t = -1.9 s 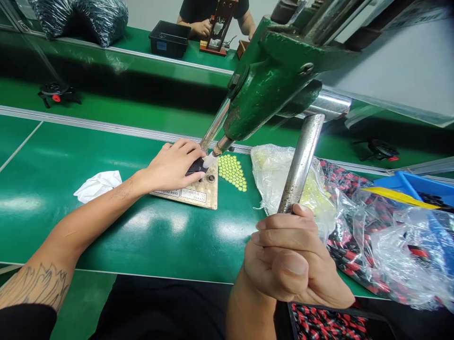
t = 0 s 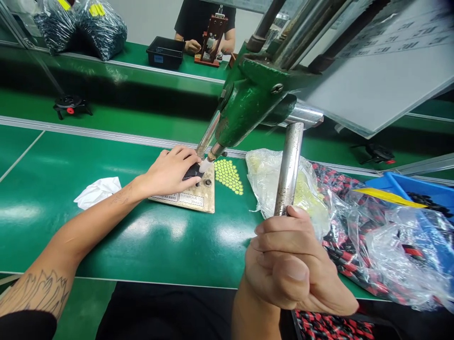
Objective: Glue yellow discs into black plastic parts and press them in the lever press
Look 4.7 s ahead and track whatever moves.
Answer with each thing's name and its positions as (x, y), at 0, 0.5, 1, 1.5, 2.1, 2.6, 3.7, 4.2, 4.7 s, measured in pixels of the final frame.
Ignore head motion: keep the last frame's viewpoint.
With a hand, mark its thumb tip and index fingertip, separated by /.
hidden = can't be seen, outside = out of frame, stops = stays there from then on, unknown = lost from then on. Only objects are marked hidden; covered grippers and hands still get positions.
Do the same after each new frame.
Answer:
metal press lever with black knob: (288, 175) (296, 176) (287, 173) (287, 171) (281, 171) (336, 177) (277, 143) stops
black plastic part with red knob: (191, 171) (190, 170) (190, 171) (191, 171) (190, 171) (191, 172) hidden (225, 119) (225, 124)
right hand: (283, 249)/(258, 266) (312, 256)/(272, 276) (283, 247)/(260, 266) (283, 249)/(257, 265) (264, 241)/(250, 260) unknown

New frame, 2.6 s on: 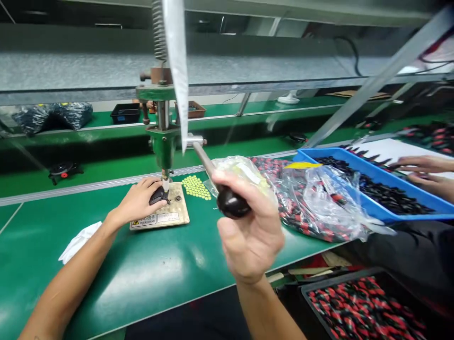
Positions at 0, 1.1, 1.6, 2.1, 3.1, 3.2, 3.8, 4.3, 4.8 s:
metal press lever with black knob: (211, 172) (192, 162) stops
black plastic part with red knob: (157, 195) hidden (179, 152) (180, 155) (182, 162) stops
black plastic part with red knob: (64, 171) (64, 171) (64, 171) (64, 171) (74, 200) (75, 204) (130, 262) (141, 265) (145, 274)
white glue bottle with blue label: hidden (248, 233) (248, 233) (248, 233) (248, 233) (248, 233) (241, 241) (217, 232) (176, 202)
right hand: (225, 217)/(230, 186) (220, 241)/(215, 247) (227, 239)/(223, 250) (223, 242)/(221, 247) (253, 246)/(275, 241) (246, 244)/(265, 231) (231, 244)/(229, 238) (223, 227)/(215, 227) (178, 192)/(178, 199)

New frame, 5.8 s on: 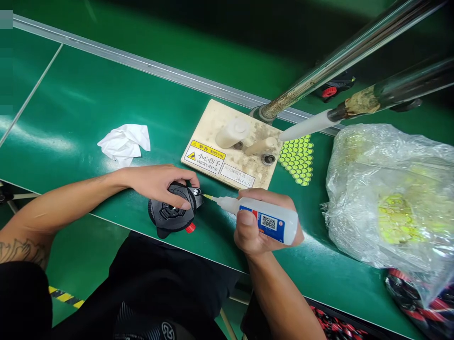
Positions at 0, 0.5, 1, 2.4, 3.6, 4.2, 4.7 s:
white glue bottle with blue label: (261, 218) (256, 218) (261, 221) (264, 234) (271, 226) (256, 228) (250, 232)
right hand: (236, 208)/(237, 196) (230, 208)/(233, 199) (232, 210)/(237, 197) (232, 218)/(239, 208) (237, 209)/(240, 203) (225, 208)/(229, 206) (221, 208)/(225, 208)

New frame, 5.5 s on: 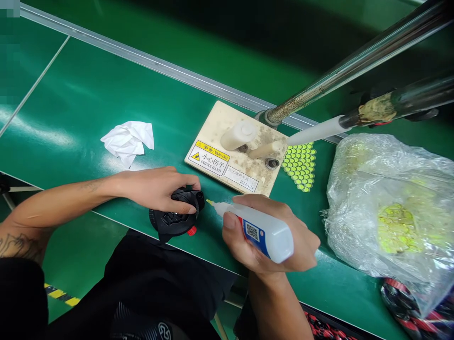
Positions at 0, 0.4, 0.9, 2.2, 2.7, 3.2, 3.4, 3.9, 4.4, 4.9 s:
black plastic part with red knob: (175, 212) (174, 211) (180, 211) (184, 212) (183, 212) (183, 214) (181, 218) (180, 209) (181, 203) (212, 138)
white glue bottle with blue label: (258, 230) (328, 232) (335, 271) (327, 267) stops
small yellow disc: hidden hidden hidden (236, 216) (209, 204) (208, 204) (208, 204) (207, 204) (206, 198) (229, 180)
left hand: (196, 212)/(193, 200) (190, 212)/(194, 196) (201, 197)/(197, 195) (200, 200)/(200, 197) (199, 199)/(200, 197) (200, 201)/(196, 201) (200, 201)/(195, 202) (200, 189)/(190, 191) (178, 197)/(169, 164) (214, 142)/(225, 99)
right hand: (220, 206)/(228, 205) (318, 233)/(305, 214) (327, 254)/(338, 262) (240, 218)/(236, 218) (215, 213)/(204, 210) (207, 210)/(204, 218) (206, 210)/(204, 222) (226, 219)/(216, 211) (247, 236)/(235, 235) (251, 235)/(239, 238)

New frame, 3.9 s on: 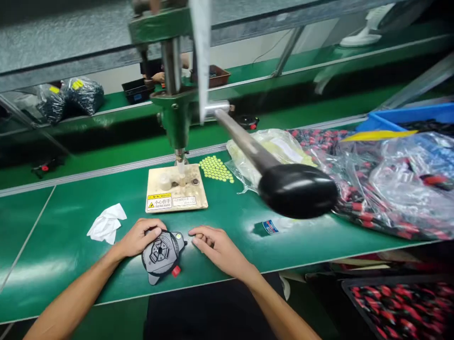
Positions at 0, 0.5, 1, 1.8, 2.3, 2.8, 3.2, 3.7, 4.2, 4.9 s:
metal press lever with black knob: (255, 153) (255, 153) (255, 153) (255, 153) (255, 153) (227, 153) (221, 154) stops
black plastic part with red knob: (161, 253) (161, 248) (148, 197) (169, 179) (174, 180) stops
small yellow disc: (178, 236) (177, 233) (179, 212) (182, 178) (185, 177) hidden hidden hidden hidden hidden
left hand: (164, 228)/(164, 235) (151, 242)/(140, 224) (147, 198)/(144, 179) (164, 175)/(167, 167) (178, 185)/(175, 167) stops
right hand: (193, 238)/(188, 238) (213, 242)/(209, 248) (215, 239)/(212, 248) (213, 237)/(210, 242) (224, 231)/(222, 227) (233, 212)/(232, 228) (225, 206)/(224, 232) (224, 205)/(221, 229) (219, 206)/(224, 229) (218, 207)/(223, 229)

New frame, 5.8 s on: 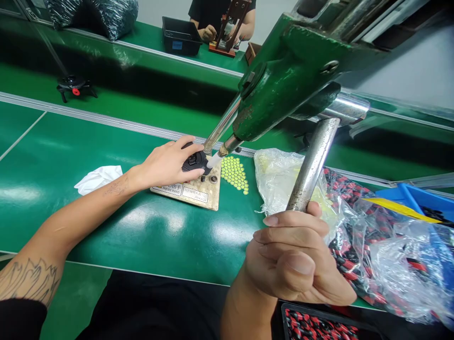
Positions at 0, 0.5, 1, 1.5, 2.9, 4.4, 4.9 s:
metal press lever with black knob: (311, 170) (312, 170) (315, 169) (314, 169) (330, 177) (427, 193) (427, 193)
black plastic part with red knob: (194, 161) (195, 161) (196, 161) (196, 160) (194, 161) (168, 121) (202, 117)
left hand: (199, 170)/(203, 148) (200, 170)/(203, 148) (200, 170)/(203, 148) (200, 170)/(203, 148) (199, 169)/(202, 148) (176, 133)/(175, 114) (207, 122)/(202, 110)
right hand: (299, 250)/(261, 260) (295, 244)/(260, 258) (298, 248)/(262, 259) (294, 245)/(262, 258) (346, 270)/(278, 268) (224, 250)/(221, 245) (226, 250)/(223, 245)

